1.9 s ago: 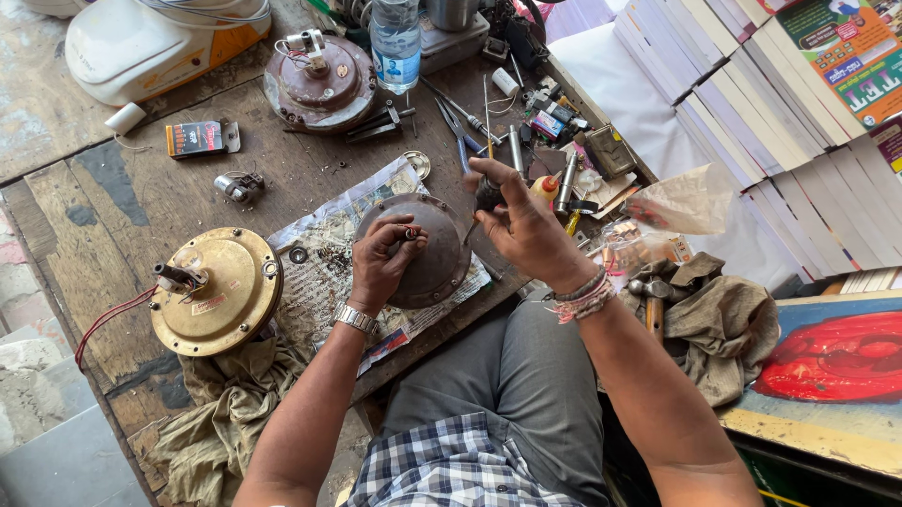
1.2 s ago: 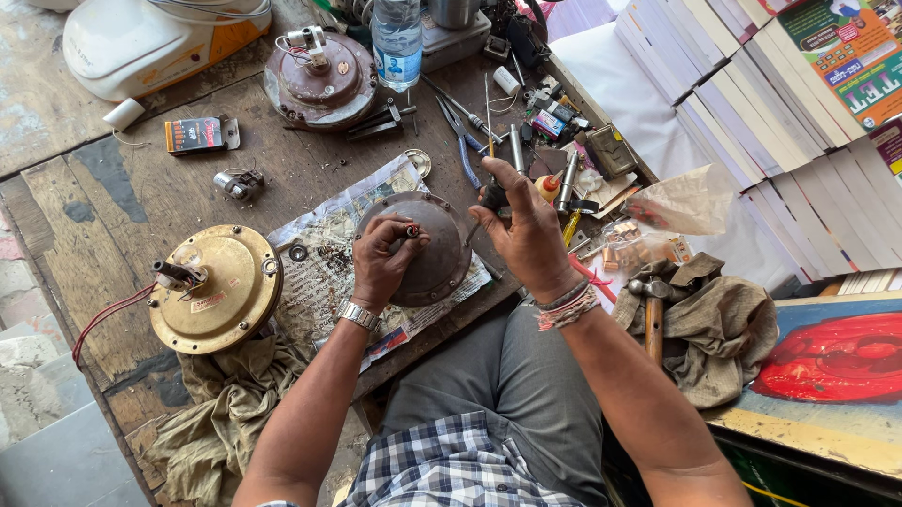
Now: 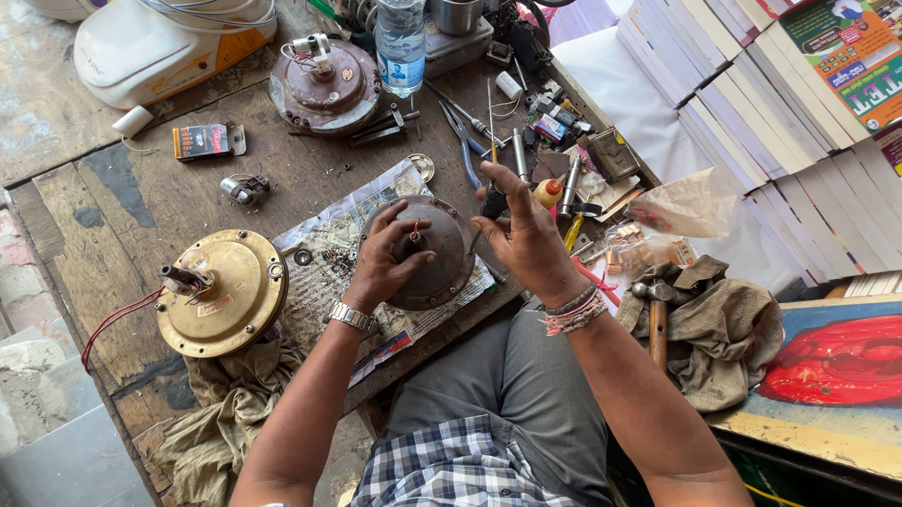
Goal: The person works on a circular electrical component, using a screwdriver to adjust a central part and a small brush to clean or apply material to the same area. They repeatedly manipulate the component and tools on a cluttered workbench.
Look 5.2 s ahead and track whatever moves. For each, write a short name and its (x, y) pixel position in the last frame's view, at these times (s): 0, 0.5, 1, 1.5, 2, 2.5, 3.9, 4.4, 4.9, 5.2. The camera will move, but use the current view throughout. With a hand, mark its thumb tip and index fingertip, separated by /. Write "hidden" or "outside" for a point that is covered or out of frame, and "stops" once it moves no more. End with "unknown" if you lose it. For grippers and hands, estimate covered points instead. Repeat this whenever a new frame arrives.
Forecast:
black-handled screwdriver: (489, 210) (522, 213) (512, 219) (502, 230) (487, 225) (483, 218) (479, 227) (486, 224) (491, 226) (509, 236)
left hand: (432, 259)/(424, 226) (437, 256)/(391, 222) (419, 240)/(424, 228) (422, 239)/(423, 226) (421, 242)/(425, 229) (421, 243)/(423, 231) (423, 244)/(425, 232) (425, 242)/(424, 232) (425, 240)/(423, 231) (423, 238)/(420, 226)
right hand: (474, 224)/(492, 165) (507, 222)/(550, 171) (495, 230)/(527, 177) (478, 238)/(510, 192) (468, 235)/(482, 179) (462, 233)/(474, 175) (468, 242)/(470, 189) (471, 238)/(481, 188) (473, 235)/(495, 189) (487, 243)/(517, 193)

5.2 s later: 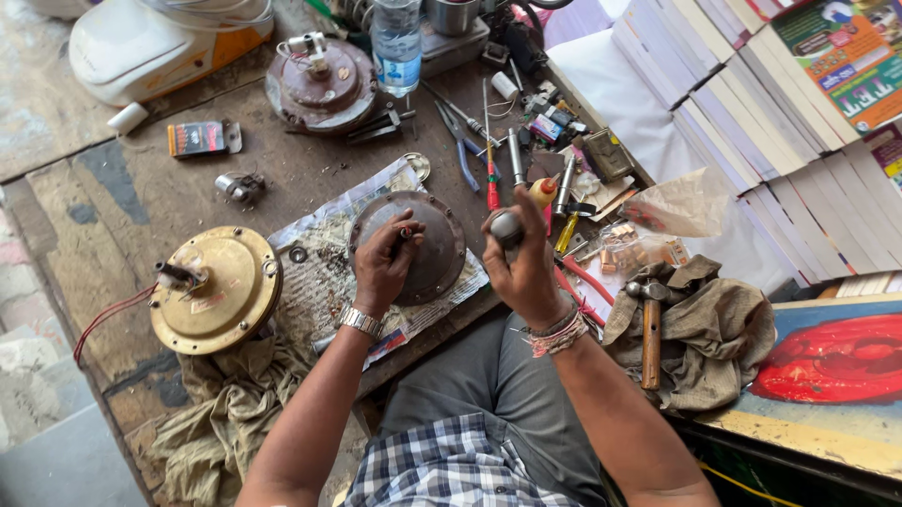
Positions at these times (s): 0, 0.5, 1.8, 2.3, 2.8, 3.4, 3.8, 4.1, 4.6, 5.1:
black-handled screwdriver: (505, 230) (439, 299) (465, 270) (534, 230) (492, 226) (491, 220) (493, 217) (487, 219) (468, 213) (467, 217)
left hand: (419, 233)/(417, 220) (426, 219)/(414, 248) (412, 281)/(375, 214) (406, 248)/(407, 224) (406, 242)/(402, 231) stops
right hand: (483, 236)/(512, 186) (448, 304)/(434, 252) (486, 280)/(466, 250) (517, 237)/(578, 188) (485, 238)/(504, 187) (478, 232)/(516, 179) (470, 226)/(514, 181) (466, 223)/(503, 183) (454, 229)/(462, 180) (448, 229)/(451, 172)

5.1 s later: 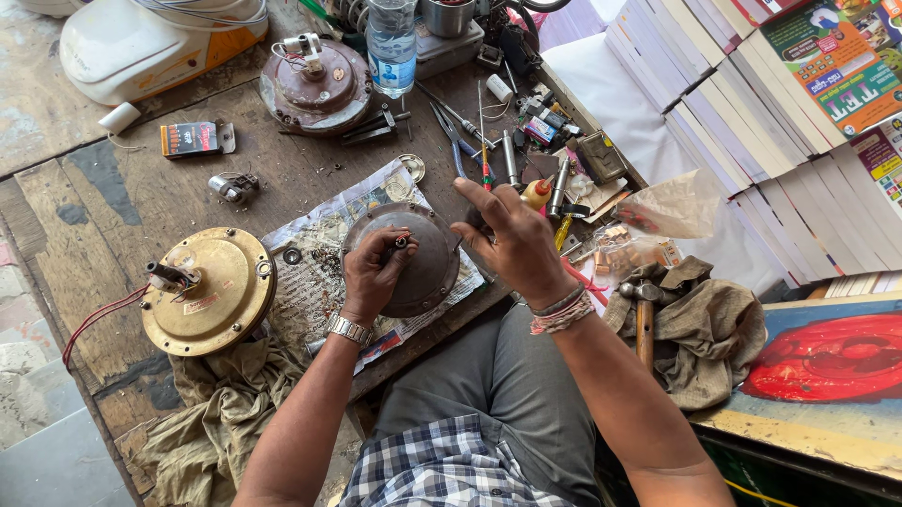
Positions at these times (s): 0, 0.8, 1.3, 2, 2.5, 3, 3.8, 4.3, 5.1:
black-handled screwdriver: (474, 221) (483, 210) (483, 214) (484, 214) (486, 214) (490, 214) (486, 218) (478, 222) (491, 220)
right hand: (454, 232)/(458, 176) (474, 223)/(483, 168) (473, 230)/(482, 175) (472, 231)/(484, 176) (474, 230)/(486, 172) (476, 230)/(488, 176) (474, 231)/(489, 180) (470, 238)/(477, 187) (472, 232)/(503, 187)

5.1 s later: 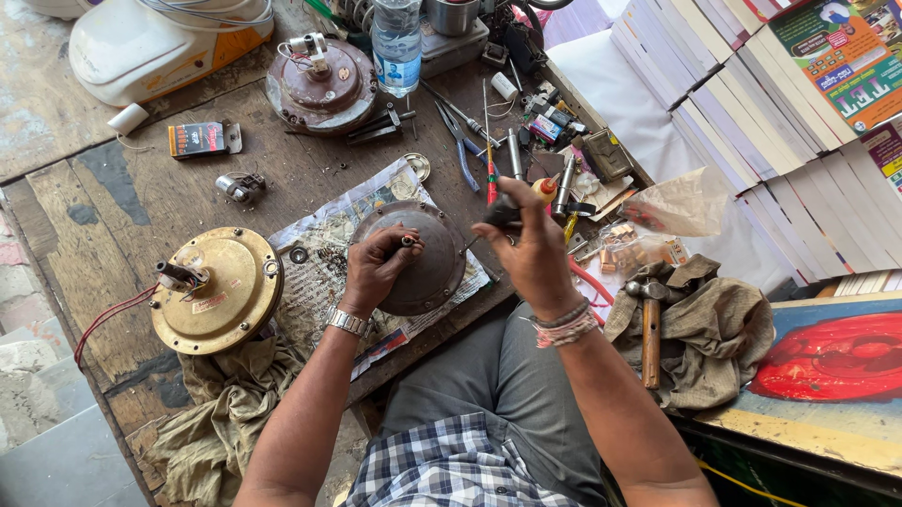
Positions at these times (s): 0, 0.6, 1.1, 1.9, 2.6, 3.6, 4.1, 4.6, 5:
dark brown round fan motor: (407, 258) (405, 253) (408, 261) (414, 255) (415, 255) (438, 263) (431, 267) (427, 280) (452, 323)
black-handled screwdriver: (495, 217) (487, 209) (515, 232) stops
wooden-handled ball-peen hammer: (651, 315) (651, 315) (651, 315) (651, 315) (655, 302) (548, 262) (614, 287) (668, 306) (668, 306)
left hand: (418, 248)/(417, 237) (421, 240)/(421, 220) (438, 230)/(425, 256) (434, 222)/(431, 245) (421, 218)/(428, 241) (293, 185)/(351, 226) (316, 204)/(360, 241) (391, 222)/(405, 255) (451, 261)/(443, 292)
right hand: (476, 229)/(508, 183) (465, 273)/(470, 236) (406, 322)/(430, 243) (426, 308)/(444, 240) (628, 311)/(652, 292) (549, 283)/(534, 278) (593, 300)/(602, 289) (528, 309)/(533, 287) (453, 246)/(436, 249)

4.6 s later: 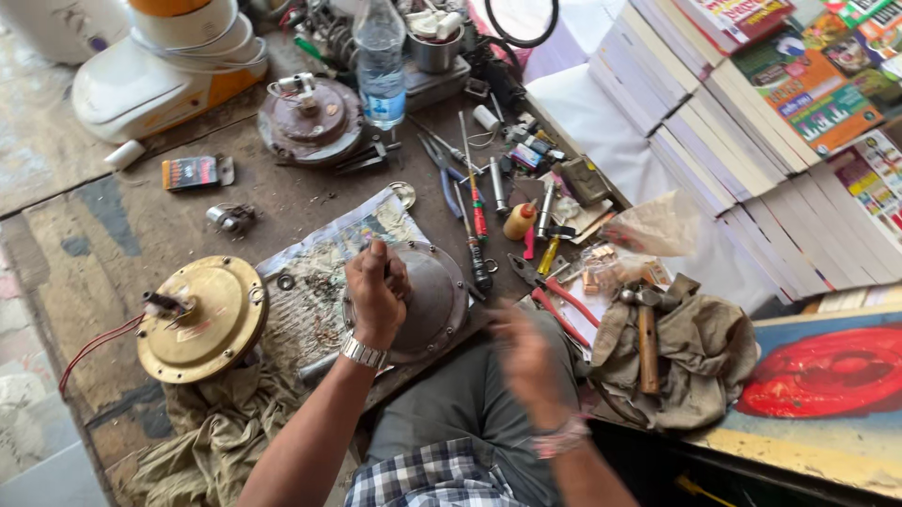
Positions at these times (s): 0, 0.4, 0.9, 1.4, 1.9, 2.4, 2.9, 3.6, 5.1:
dark brown round fan motor: (409, 300) (436, 342) (411, 305) (405, 274) (408, 272) (401, 275) stops
black-handled screwdriver: (475, 255) (475, 255) (475, 255) (475, 255) (485, 246) (496, 233) (476, 245) (474, 229) (436, 219)
left hand: (373, 244)/(388, 276) (430, 281)/(425, 311) (428, 260)/(421, 290) (419, 236)/(422, 256) (420, 286)/(382, 234) stops
right hand: (511, 328)/(516, 306) (437, 268)/(422, 271) (449, 333)/(441, 320) (464, 317)/(471, 295) (477, 274)/(495, 251) (511, 237)/(523, 209) (474, 250)/(508, 209) (472, 231)/(522, 195) (453, 218)/(458, 199)

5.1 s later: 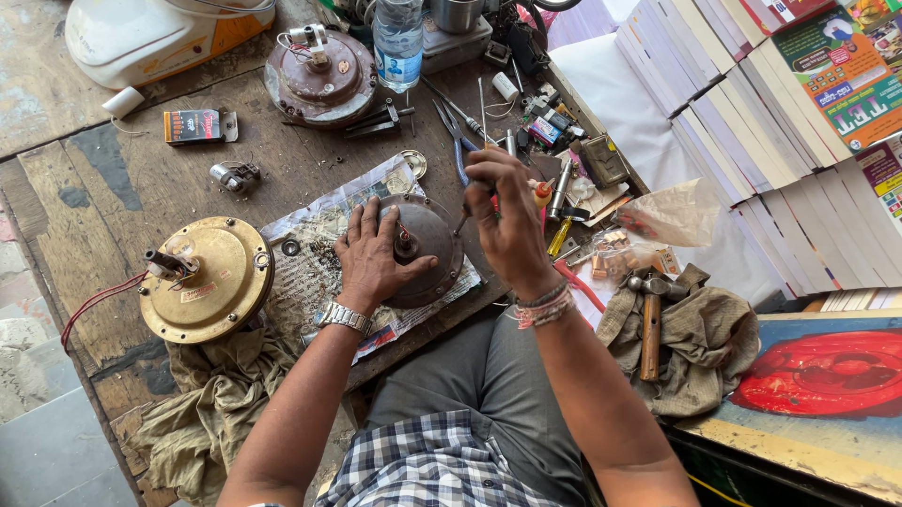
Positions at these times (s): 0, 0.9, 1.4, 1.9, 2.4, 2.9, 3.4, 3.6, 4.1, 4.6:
black-handled screwdriver: (469, 206) (459, 196) (466, 201) (467, 203) (471, 205) (474, 190) (505, 187) (513, 200) (500, 221) (500, 227)
left hand: (434, 267)/(394, 211) (412, 235)/(412, 224) (418, 244)/(414, 225) (423, 242)/(408, 232) (420, 244)/(420, 229) (418, 243)/(419, 224) (414, 242)/(415, 229) (414, 238)/(410, 227) stops
right hand: (470, 198)/(476, 178) (451, 194)/(462, 160) (454, 199)/(472, 157) (461, 195)/(474, 158) (455, 180)/(494, 162) (460, 192)/(455, 149) (487, 194)/(533, 138) (496, 208)/(552, 160) (482, 235)/(525, 183) (476, 236)/(526, 201)

